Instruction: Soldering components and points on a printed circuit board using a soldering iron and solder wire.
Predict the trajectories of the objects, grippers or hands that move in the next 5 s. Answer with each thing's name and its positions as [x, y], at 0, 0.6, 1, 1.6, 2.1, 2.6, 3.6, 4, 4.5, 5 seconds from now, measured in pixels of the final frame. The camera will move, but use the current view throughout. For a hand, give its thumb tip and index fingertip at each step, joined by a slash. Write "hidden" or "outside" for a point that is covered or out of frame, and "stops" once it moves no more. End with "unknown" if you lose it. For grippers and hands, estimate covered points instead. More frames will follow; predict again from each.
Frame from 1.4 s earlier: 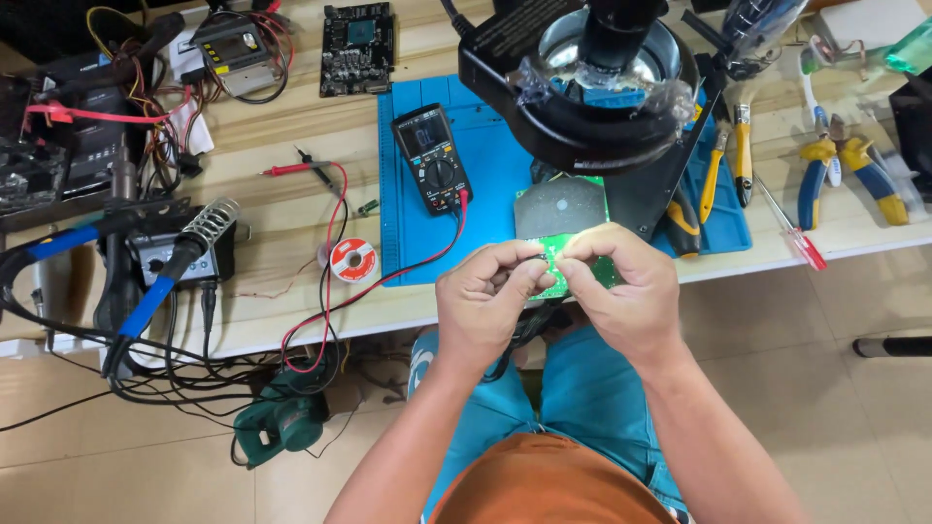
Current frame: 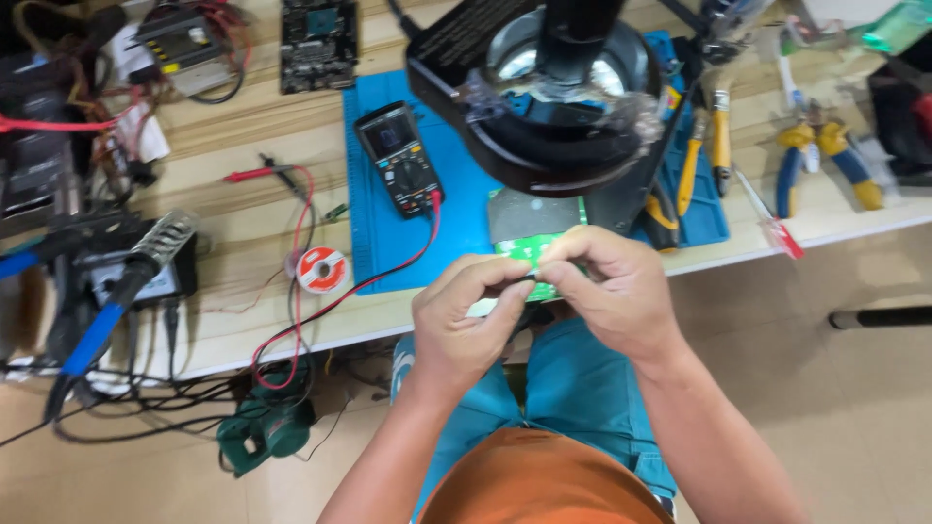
blue and yellow cutting pliers: [815, 150] [815, 150] [813, 147] [840, 132] outside [632, 342] [563, 330] stops
small dark capacitor: [530, 272] [531, 285] [513, 263] [502, 261] [510, 261] [545, 279] [521, 280] stops
left hand: [529, 280]/[525, 261] [538, 288]/[536, 273] [516, 270]/[521, 251] [505, 265]/[511, 248] [517, 266]/[520, 248] [546, 288]/[545, 269] [514, 288]/[513, 267] stops
right hand: [545, 261]/[542, 261] [630, 250]/[625, 246] [785, 162]/[813, 196] [816, 155]/[849, 193] outside [640, 396]/[613, 333] [567, 376]/[551, 330] stops

